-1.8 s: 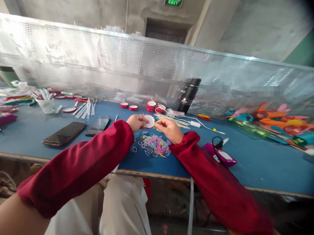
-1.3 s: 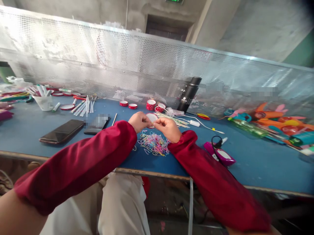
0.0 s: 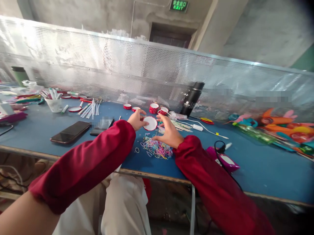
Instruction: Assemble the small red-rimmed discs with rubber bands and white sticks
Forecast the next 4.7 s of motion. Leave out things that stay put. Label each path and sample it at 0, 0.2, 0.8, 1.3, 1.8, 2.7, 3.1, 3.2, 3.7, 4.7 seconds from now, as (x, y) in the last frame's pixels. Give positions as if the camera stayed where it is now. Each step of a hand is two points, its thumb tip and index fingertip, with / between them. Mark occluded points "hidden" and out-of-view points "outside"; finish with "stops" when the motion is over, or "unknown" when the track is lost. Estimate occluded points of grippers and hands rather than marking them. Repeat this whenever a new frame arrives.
red-rimmed white disc: (150, 123) (154, 130) (155, 131) (155, 130) (156, 129) (150, 116) (152, 121) (153, 123) (153, 126) (155, 126)
left hand: (149, 125)/(147, 117) (153, 129)/(151, 123) (155, 130)/(153, 127) (157, 129)/(153, 124) (157, 128)/(160, 121) (151, 116)/(149, 110) (153, 121)/(152, 115) (153, 122)/(153, 117) (154, 117)/(151, 118) (153, 117)/(150, 117)
right hand: (152, 138)/(158, 112) (149, 140)/(152, 118) (149, 143)/(152, 124) (150, 139)/(154, 123) (150, 139)/(156, 123) (152, 129)/(151, 127) (160, 121)/(158, 120) (158, 123)/(158, 123) (156, 126)/(160, 128) (158, 125)/(162, 128)

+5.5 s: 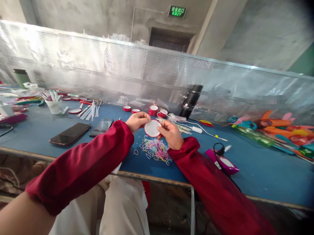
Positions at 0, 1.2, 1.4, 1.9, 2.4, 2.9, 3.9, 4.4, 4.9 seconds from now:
red-rimmed white disc: (153, 129) (158, 123) (159, 123) (159, 123) (155, 124) (153, 122) (152, 122) (153, 124) (151, 128)
left hand: (152, 120)/(150, 120) (155, 131)/(159, 116) (155, 131)/(159, 117) (153, 130)/(159, 113) (156, 135)/(159, 114) (154, 133)/(156, 113) (153, 132)/(155, 113) (154, 135)/(157, 113) (153, 122)/(153, 120)
right hand: (156, 127)/(160, 130) (161, 123)/(165, 119) (161, 123)/(166, 120) (162, 123)/(166, 119) (159, 124)/(162, 119) (155, 131)/(157, 117) (155, 130)/(158, 116) (158, 125)/(160, 129) (156, 129)/(160, 132)

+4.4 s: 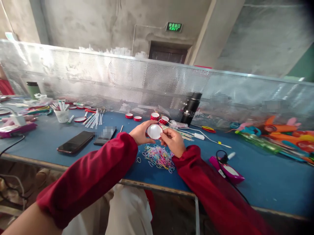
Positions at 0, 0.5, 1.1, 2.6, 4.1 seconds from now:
red-rimmed white disc: (155, 132) (153, 136) (153, 138) (151, 134) (143, 144)
left hand: (155, 143)/(158, 121) (154, 130)/(154, 128) (154, 132)/(153, 131) (151, 135)/(149, 130) unknown
right hand: (159, 133)/(162, 137) (158, 137)/(162, 140) (157, 138)/(161, 142) (160, 133)/(160, 137) (150, 142)/(150, 144)

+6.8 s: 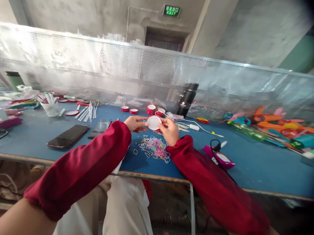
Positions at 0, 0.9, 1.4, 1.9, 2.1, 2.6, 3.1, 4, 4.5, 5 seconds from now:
red-rimmed white disc: (154, 123) (151, 127) (153, 124) (155, 123) (155, 123) (158, 121) (153, 126) (152, 129) stops
left hand: (151, 125)/(150, 119) (152, 127)/(152, 122) (154, 126)/(153, 123) (155, 124)/(152, 126) (155, 124)/(152, 125) (154, 124)/(153, 125) (147, 119)/(150, 120) (149, 119)/(149, 121) unknown

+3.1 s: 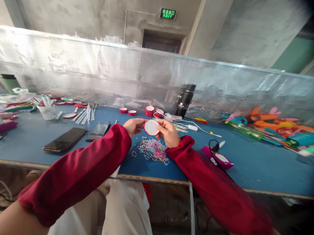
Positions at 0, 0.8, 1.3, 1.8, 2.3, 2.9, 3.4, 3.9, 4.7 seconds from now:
red-rimmed white disc: (152, 128) (150, 131) (150, 130) (150, 131) (155, 125) (159, 121) (160, 120) (160, 120) (155, 125)
right hand: (156, 125)/(157, 125) (153, 129)/(155, 128) (153, 129)/(155, 128) (153, 129)/(155, 128) (158, 124)/(160, 124) (162, 122)/(164, 121) (162, 121)/(165, 122) (163, 120)/(166, 121) (159, 124)/(159, 121)

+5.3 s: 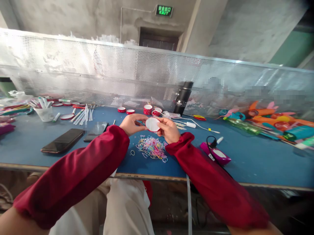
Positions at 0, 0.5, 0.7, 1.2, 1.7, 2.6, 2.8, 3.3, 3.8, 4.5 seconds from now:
red-rimmed white disc: (153, 124) (153, 124) (151, 124) (149, 123) (146, 122) (147, 123) (148, 123) (145, 124) stops
left hand: (148, 129)/(150, 120) (148, 129)/(150, 121) (147, 126)/(147, 119) (144, 122)/(143, 120) (142, 119)/(140, 119) (144, 120)/(142, 119) (147, 128)/(146, 116) (147, 135)/(148, 117) stops
right hand: (156, 123)/(156, 121) (155, 123)/(155, 121) (154, 122)/(153, 119) (153, 123)/(156, 119) (149, 128)/(151, 116) (148, 132)/(150, 116) (148, 131)/(151, 116) (147, 132)/(149, 117) stops

